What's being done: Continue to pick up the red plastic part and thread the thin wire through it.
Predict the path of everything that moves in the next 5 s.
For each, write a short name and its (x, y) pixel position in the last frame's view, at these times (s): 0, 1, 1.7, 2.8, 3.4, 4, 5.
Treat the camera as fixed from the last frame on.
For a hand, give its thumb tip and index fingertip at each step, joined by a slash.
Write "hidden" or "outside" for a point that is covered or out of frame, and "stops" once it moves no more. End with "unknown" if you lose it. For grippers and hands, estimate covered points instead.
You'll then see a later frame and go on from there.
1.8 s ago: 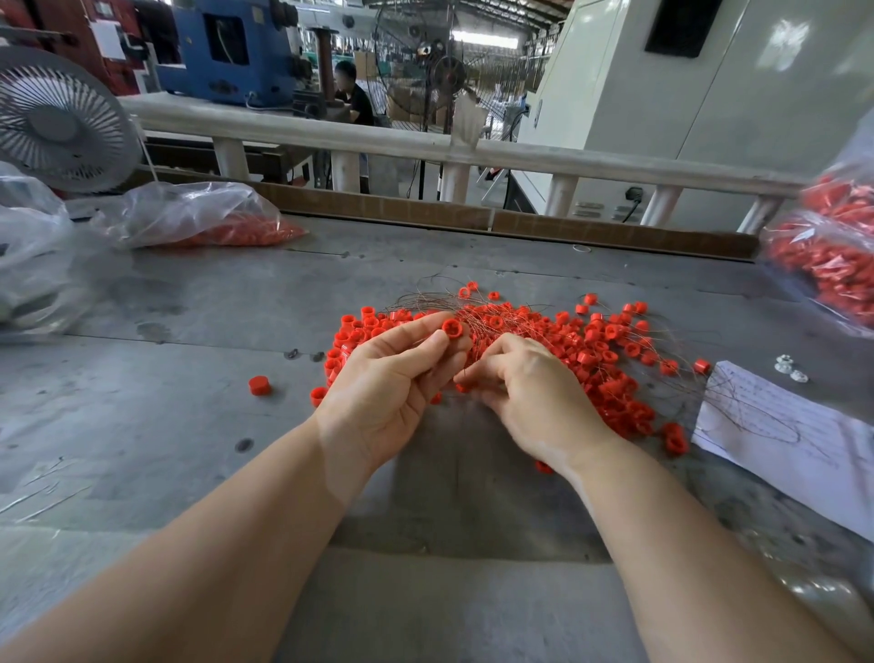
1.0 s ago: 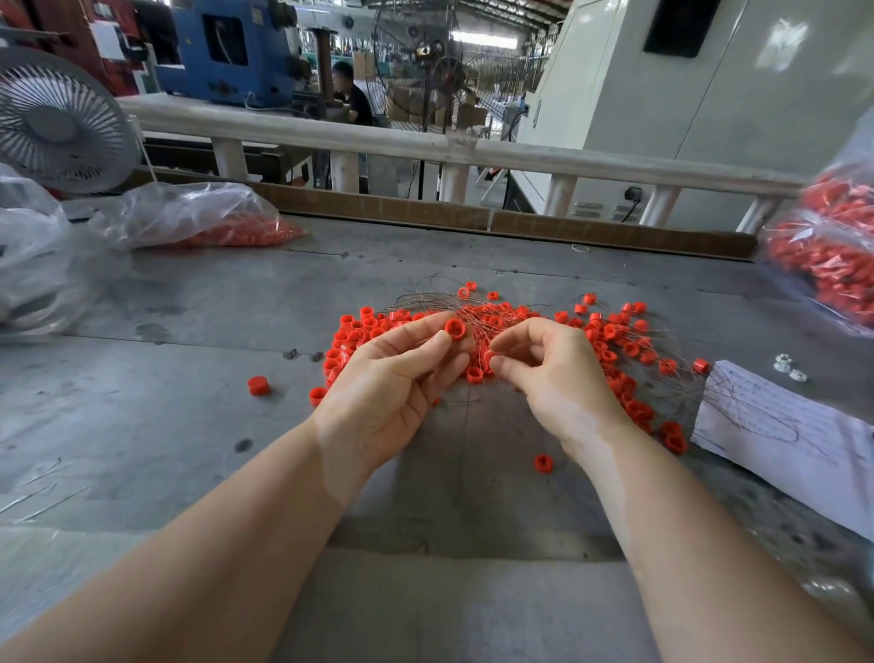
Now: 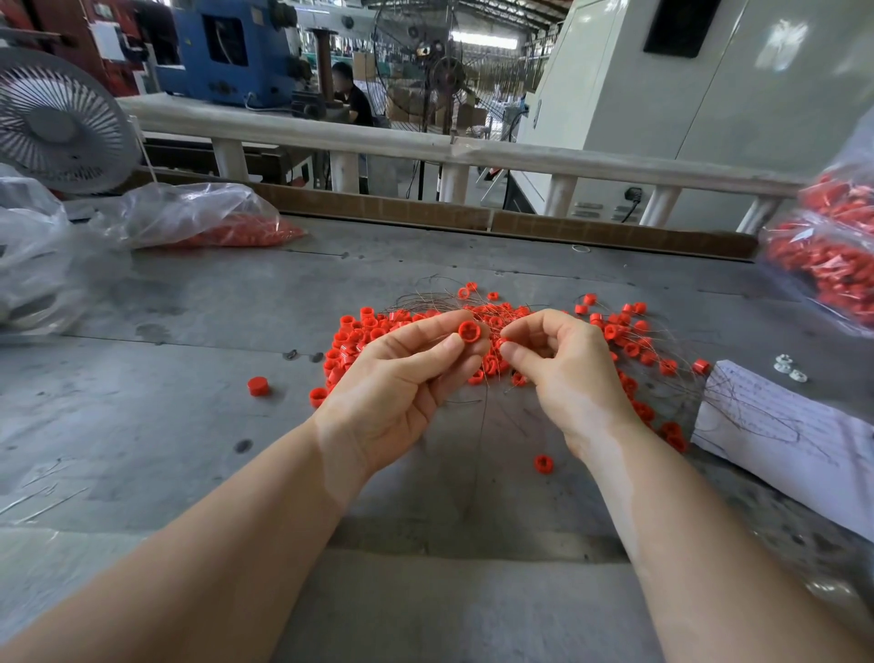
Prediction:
red plastic cap: (468, 331) (463, 327) (470, 329) (455, 319) (457, 321) (462, 326) (465, 326)
thin wire with red plug: (497, 344) (489, 331) (489, 330) (471, 335) (474, 320) (476, 323) (485, 319)
left hand: (462, 344)/(480, 320) (457, 343)/(471, 317) (463, 344)/(481, 317) (450, 332)/(465, 309) (450, 332)/(456, 310) (456, 335)/(468, 314) (460, 339)/(474, 319)
right hand: (495, 343)/(499, 335) (490, 332)/(486, 318) (482, 325)/(485, 321) (459, 343)/(466, 345) (465, 329)/(471, 318) (473, 326)/(474, 323) (488, 322)/(484, 317)

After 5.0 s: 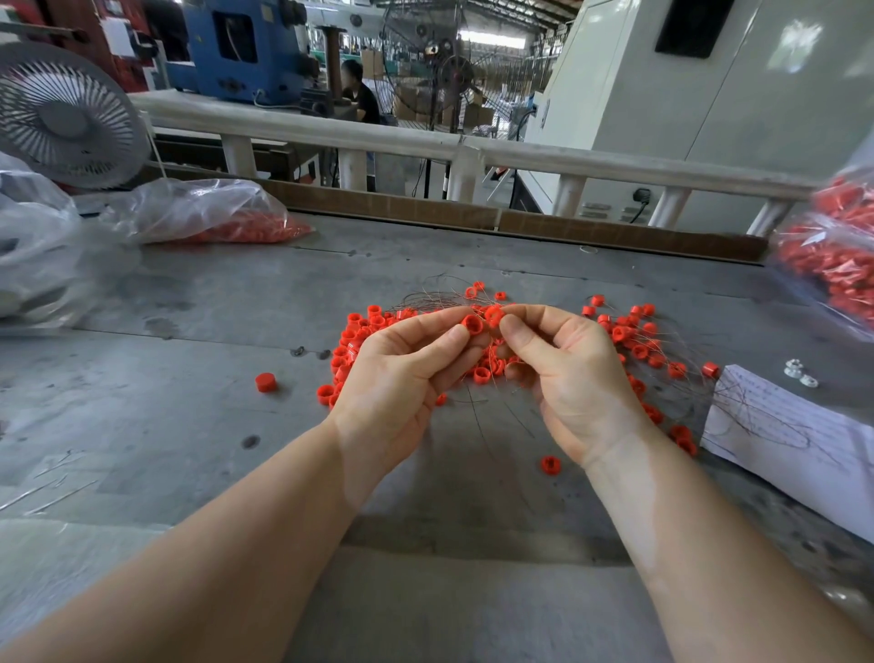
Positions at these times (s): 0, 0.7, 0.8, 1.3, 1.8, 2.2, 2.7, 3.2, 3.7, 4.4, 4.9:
thin wire with red plug: (493, 317) (483, 322) stops
right hand: (495, 320)/(492, 315) (492, 320)/(490, 325) (490, 322)/(489, 328) (489, 325)/(486, 331) (487, 327)/(486, 333) (484, 328)/(481, 328) (488, 328)/(488, 333) (487, 327)/(485, 332) (492, 323)/(490, 328) stops

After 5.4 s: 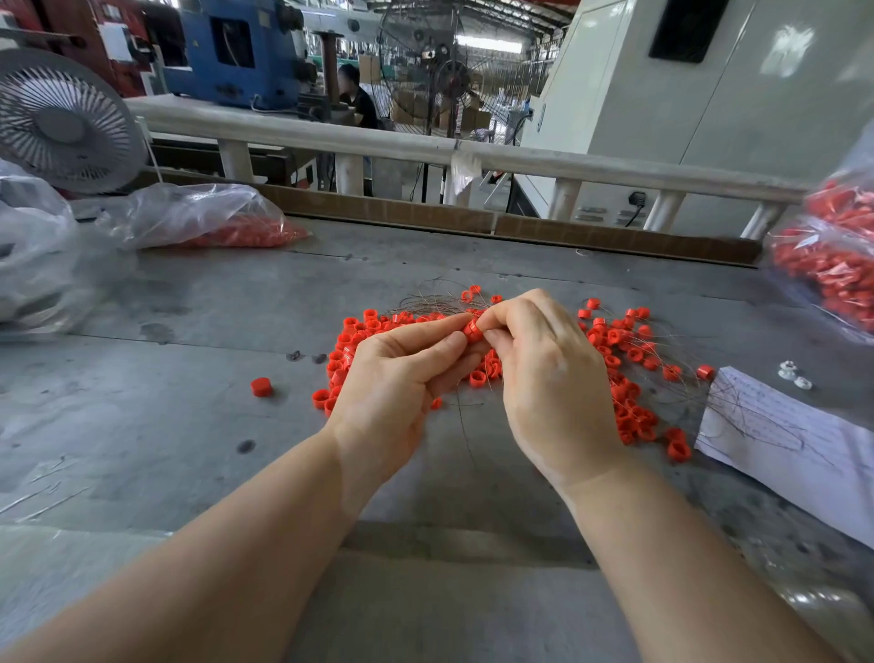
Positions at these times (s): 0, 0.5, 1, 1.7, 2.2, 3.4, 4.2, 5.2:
red plastic cap: (472, 331) (470, 332) (466, 337) (473, 336) (474, 334) (479, 351) (466, 332) (474, 328)
left hand: (463, 340)/(480, 318) (468, 345)/(480, 321) (465, 347)/(478, 326) (463, 345)/(486, 326) (473, 342)/(485, 330) (472, 348)/(496, 352) (465, 343)/(472, 318) (475, 338)/(491, 319)
right hand: (497, 324)/(489, 327) (493, 328)/(488, 329) (499, 336)/(487, 338) (489, 328)/(484, 333) (475, 345)/(474, 334) (477, 361)/(495, 366) (481, 322)/(475, 326) (472, 324)/(472, 336)

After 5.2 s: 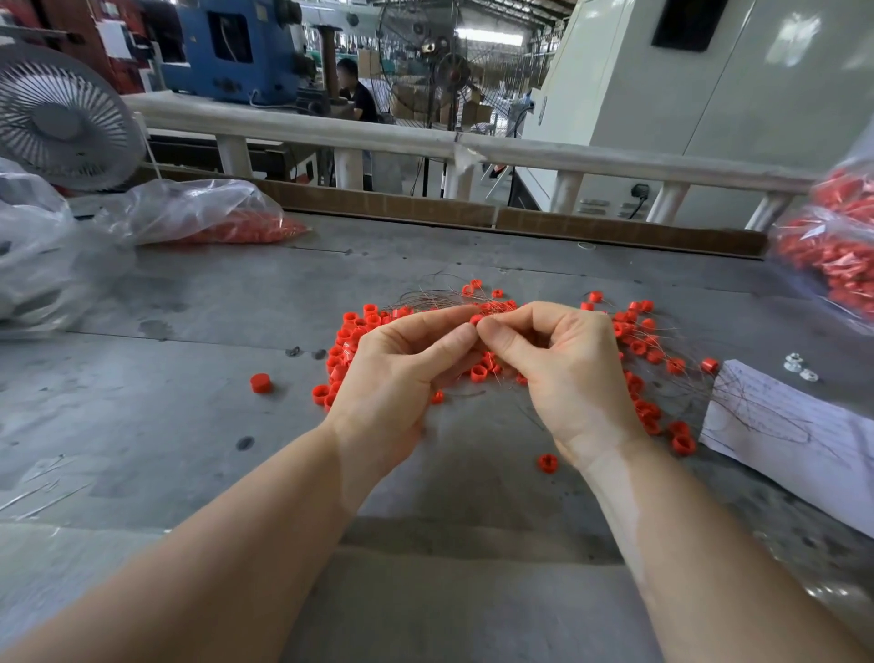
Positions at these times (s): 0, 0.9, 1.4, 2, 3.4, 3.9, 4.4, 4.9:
left hand: (476, 331)/(492, 312) (463, 325)/(484, 313) (490, 331)/(488, 302) (487, 328)/(499, 303) (472, 313)/(504, 327) (473, 316)/(498, 321) (465, 322)/(478, 329) (445, 306)/(451, 311)
right hand: (473, 317)/(473, 329) (482, 324)/(479, 320) (472, 316)/(468, 318) (477, 321)/(458, 300) (492, 302)/(495, 315) (484, 318)/(482, 321) (475, 330)/(469, 336) (468, 334)/(467, 352)

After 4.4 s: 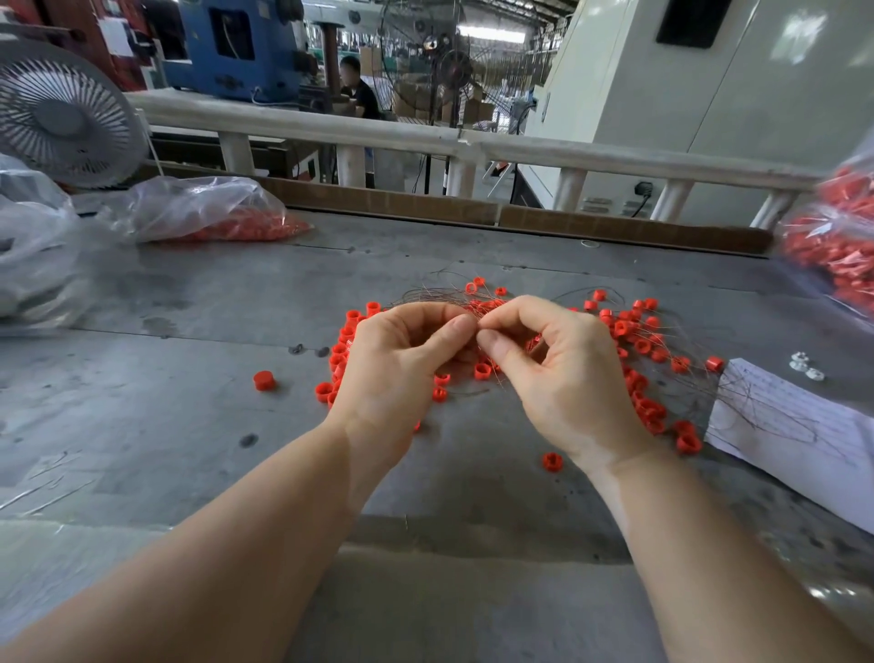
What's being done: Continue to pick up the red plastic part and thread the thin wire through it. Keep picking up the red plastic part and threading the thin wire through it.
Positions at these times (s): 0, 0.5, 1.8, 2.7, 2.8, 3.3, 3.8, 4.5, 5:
red plastic cap: hidden hidden (433, 292) (520, 280) (539, 272) hidden hidden hidden hidden
thin wire with red plug: (478, 324) (466, 327) (469, 320) (562, 292) (577, 289) hidden hidden hidden hidden
left hand: (469, 320)/(482, 327) (448, 304)/(454, 309) (444, 297)/(450, 300) (428, 309)/(439, 315) (431, 309)/(442, 318) (439, 316)/(448, 324) (427, 307)/(437, 319) (451, 365)/(445, 357) (447, 359)/(451, 354)
right hand: (479, 328)/(473, 334) (472, 332)/(470, 350) (485, 324)/(482, 348) (607, 293)/(596, 297) (623, 295)/(610, 304) (643, 319)/(658, 302) (618, 308)/(635, 280) (531, 347)/(516, 345) (487, 370)/(482, 369)

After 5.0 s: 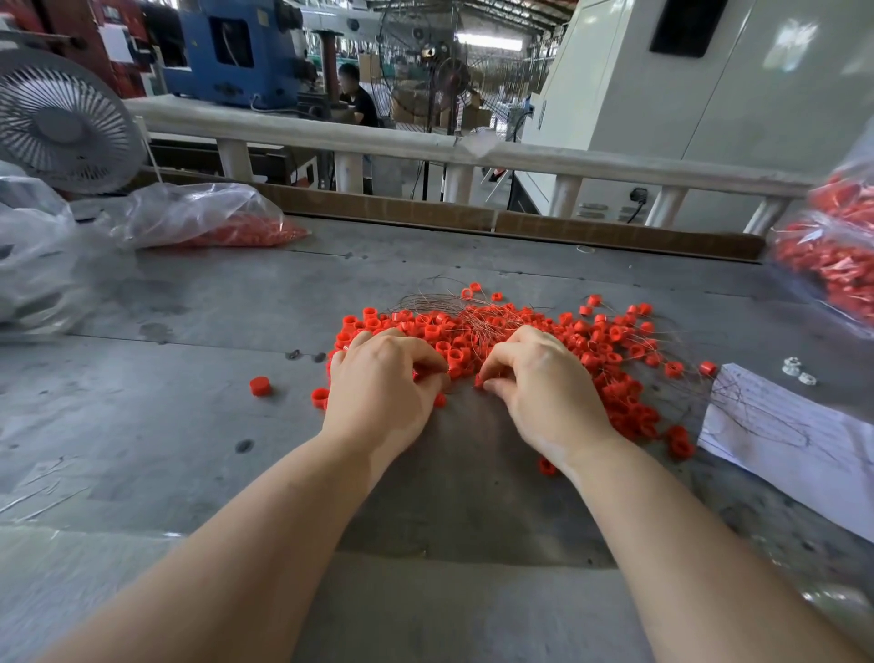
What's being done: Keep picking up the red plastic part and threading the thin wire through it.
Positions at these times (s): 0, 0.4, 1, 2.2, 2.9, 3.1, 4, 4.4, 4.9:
small red plastic part with wire: hidden hidden hidden hidden (472, 339) (465, 331) (442, 323) (424, 307) (400, 292)
left hand: (443, 364)/(447, 360) (471, 349)/(488, 333) (434, 332)/(446, 313) (442, 339)/(459, 322) (476, 346)/(491, 330) (464, 337)/(482, 320) (438, 325)/(450, 310) (418, 308)/(431, 296) (399, 296)/(411, 281)
right hand: (482, 375)/(478, 374) (480, 354)/(466, 345) (472, 368)/(495, 380) (514, 350)/(505, 362) (484, 347)/(482, 345) (486, 346)/(484, 349) (511, 332)/(510, 341) (518, 334)/(516, 345) (526, 333)/(527, 346)

